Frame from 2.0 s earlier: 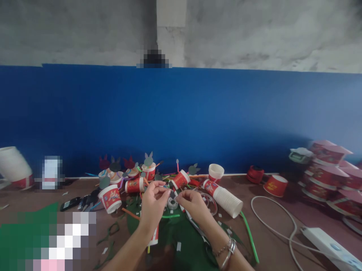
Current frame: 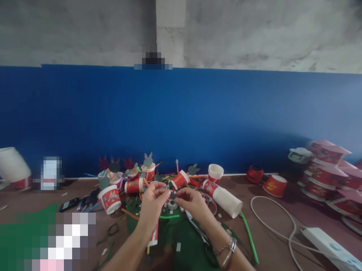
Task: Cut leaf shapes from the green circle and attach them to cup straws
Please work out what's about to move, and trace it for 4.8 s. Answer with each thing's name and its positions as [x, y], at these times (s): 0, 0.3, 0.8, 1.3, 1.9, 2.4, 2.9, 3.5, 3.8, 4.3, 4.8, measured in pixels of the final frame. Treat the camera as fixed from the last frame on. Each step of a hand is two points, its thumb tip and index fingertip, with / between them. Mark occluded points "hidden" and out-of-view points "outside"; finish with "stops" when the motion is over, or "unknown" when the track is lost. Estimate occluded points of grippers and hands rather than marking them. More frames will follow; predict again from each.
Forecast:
red paper cup with straws and green cutout: [154, 236] [154, 236] [154, 236] [154, 236] [154, 236] [154, 236] [154, 236] [154, 236] [154, 236] [154, 236] [167, 237]
small green leaf cutout: [173, 195] [175, 196] [175, 192] [175, 193] [176, 194] [175, 194] [176, 194] [177, 198] [178, 201] [179, 201] [181, 192]
left hand: [172, 190]/[165, 187] [174, 192]/[171, 187] [173, 191]/[173, 198] [172, 193]/[174, 197] [174, 196]/[175, 200] [174, 194]/[174, 200] [174, 193]/[175, 196] [172, 204]/[177, 190] [174, 205]/[177, 190] [148, 191]/[144, 181] [166, 199]/[164, 181]
right hand: [174, 200]/[176, 198] [176, 200]/[178, 203] [179, 192]/[175, 194] [179, 195]/[177, 199] [180, 196]/[175, 200] [179, 196]/[174, 199] [183, 197]/[180, 202] [184, 207]/[177, 203] [182, 205]/[177, 204] [183, 202]/[180, 203] [184, 194]/[184, 194]

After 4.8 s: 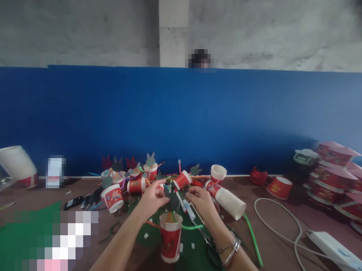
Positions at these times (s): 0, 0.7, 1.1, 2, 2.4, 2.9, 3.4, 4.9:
red paper cup with straws and green cutout: [171, 237] [178, 242] [178, 243] [179, 243] [182, 244] [182, 241] [183, 239] [175, 202]
small green leaf cutout: [184, 193] [182, 193] [182, 194] [182, 194] [183, 194] [182, 192] [182, 192] [185, 173]
left hand: [168, 199]/[166, 181] [174, 204]/[172, 187] [175, 204]/[173, 187] [174, 204]/[172, 188] [178, 202]/[175, 199] [177, 198]/[173, 202] [179, 199]/[173, 205] [178, 219]/[173, 201]
right hand: [187, 194]/[187, 195] [183, 196]/[183, 197] [183, 196]/[183, 197] [181, 198]/[181, 196] [183, 199]/[186, 190] [182, 198]/[182, 189] stops

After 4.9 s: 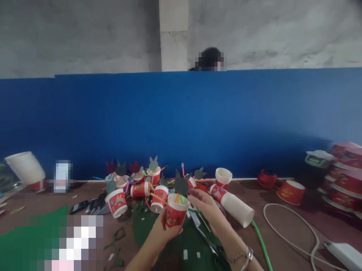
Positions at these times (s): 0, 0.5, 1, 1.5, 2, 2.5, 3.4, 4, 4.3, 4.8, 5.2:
red paper cup with straws and green cutout: [176, 212] [175, 208] [172, 204] [164, 208] [179, 208] [185, 206] [183, 206] [179, 203] [173, 203] [169, 207] [169, 202]
small green leaf cutout: [187, 177] [187, 194] [192, 188] [179, 177] [194, 181] [197, 184] [196, 180] [190, 176] [182, 178] hidden hidden
left hand: [182, 225]/[176, 206] [177, 236]/[172, 216] [172, 226]/[169, 211] [171, 222]/[168, 208] [178, 225]/[179, 227] [180, 232]/[179, 240] [177, 228]/[177, 233] [177, 227]/[176, 232] [163, 217]/[155, 231] [154, 211]/[146, 227] [151, 210]/[144, 227]
right hand: [187, 196]/[186, 192] [176, 211]/[174, 206] [181, 205]/[177, 201] [171, 217]/[171, 209] [178, 216]/[178, 210] [184, 208]/[183, 205] [178, 211]/[178, 208] [177, 208]/[178, 203] [172, 208]/[177, 206] [185, 215]/[184, 217] [195, 244]/[189, 242]

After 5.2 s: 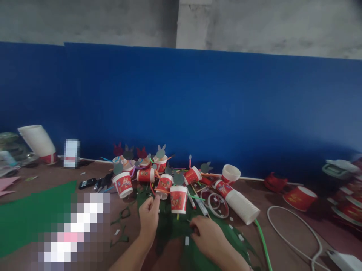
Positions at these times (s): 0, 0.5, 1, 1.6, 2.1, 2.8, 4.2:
small green leaf cutout: hidden [167, 199] [191, 199] hidden hidden hidden hidden
thin roll of double-sided tape: [218, 205] [218, 205] [210, 197] [203, 182] [204, 189] [205, 192] [209, 196]
left hand: [157, 197]/[150, 211] [169, 203]/[166, 211] [199, 199]/[197, 195] [193, 191]/[195, 186] [199, 197]/[202, 191] [198, 198]/[201, 200] [192, 187]/[194, 194]
right hand: [197, 234]/[191, 230] [193, 227]/[187, 225] [208, 199]/[204, 199] [210, 191]/[208, 196] [205, 197]/[202, 198] [205, 199]/[200, 200] [205, 194]/[202, 196]

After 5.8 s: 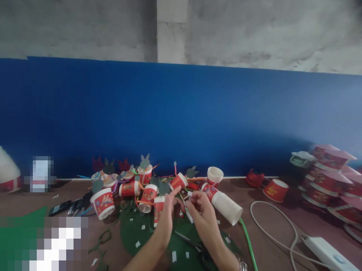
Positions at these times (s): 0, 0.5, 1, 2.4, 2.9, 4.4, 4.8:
left hand: [169, 193]/[181, 188] [167, 190]/[188, 194] [171, 191]/[190, 197] [176, 194]/[191, 194] [186, 204]/[192, 196] [170, 189]/[179, 189] [182, 208]/[186, 203]
right hand: [188, 200]/[190, 198] [189, 197]/[189, 202] [189, 197]/[191, 201] [195, 196]/[191, 197] [195, 198]/[192, 202] [196, 197]/[198, 204] [189, 201]/[192, 211]

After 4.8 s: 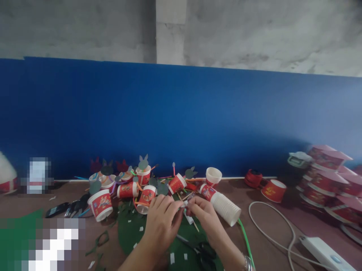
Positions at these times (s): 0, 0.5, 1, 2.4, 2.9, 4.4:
small green leaf cutout: [173, 205] [182, 208] [183, 204] [183, 201] [181, 201] [184, 202]
thin roll of double-sided tape: [193, 205] [194, 203] [194, 202] [195, 202] [196, 204] [203, 209]
left hand: [180, 209]/[184, 204] [182, 209]/[184, 210] [183, 204]/[182, 207] [181, 203]/[180, 208] [179, 202]/[179, 208] [186, 204]/[183, 211]
right hand: [187, 202]/[190, 212] [186, 207]/[184, 205] [184, 201]/[186, 205] [186, 200]/[192, 191] [185, 200]/[185, 206] [184, 200]/[185, 214]

